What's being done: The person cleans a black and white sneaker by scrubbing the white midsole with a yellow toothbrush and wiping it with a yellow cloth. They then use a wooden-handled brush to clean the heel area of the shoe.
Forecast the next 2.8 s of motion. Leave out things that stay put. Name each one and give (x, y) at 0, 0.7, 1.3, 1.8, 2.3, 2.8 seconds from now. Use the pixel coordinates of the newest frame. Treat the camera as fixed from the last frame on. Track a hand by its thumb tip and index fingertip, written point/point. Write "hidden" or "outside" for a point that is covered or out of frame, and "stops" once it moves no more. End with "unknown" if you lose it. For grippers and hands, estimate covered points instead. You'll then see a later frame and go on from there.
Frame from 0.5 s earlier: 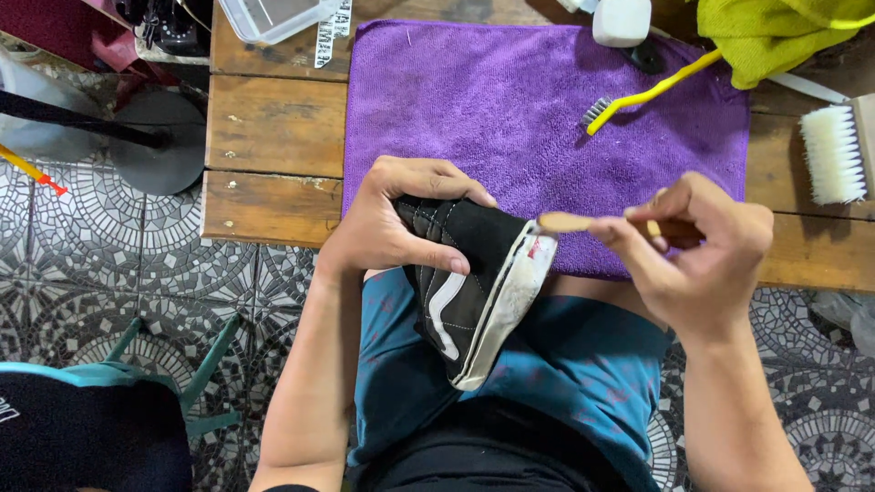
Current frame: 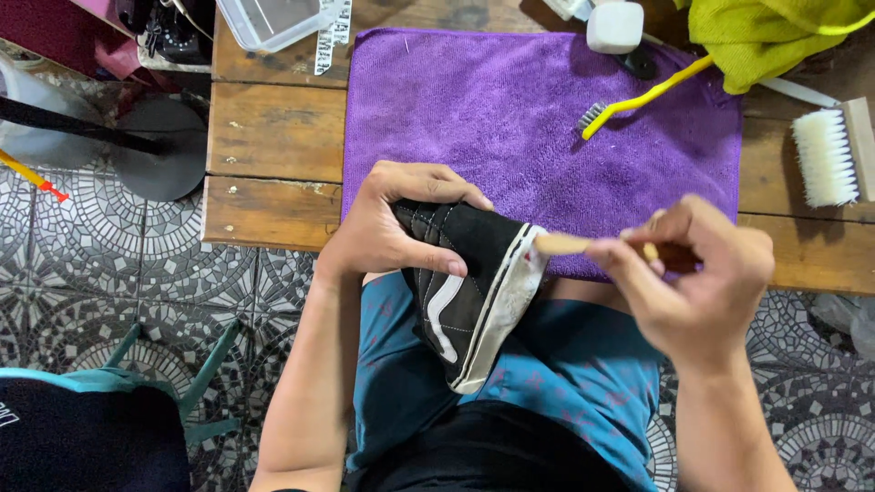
wooden-handled toothbrush: (615, 250) (612, 252) (612, 233) (616, 238) (636, 203) (680, 181)
right hand: (590, 237)/(638, 253) (586, 243)/(641, 256) (587, 226)/(641, 246) (588, 235)/(647, 256) (620, 191)/(668, 206) (696, 110)/(696, 121)

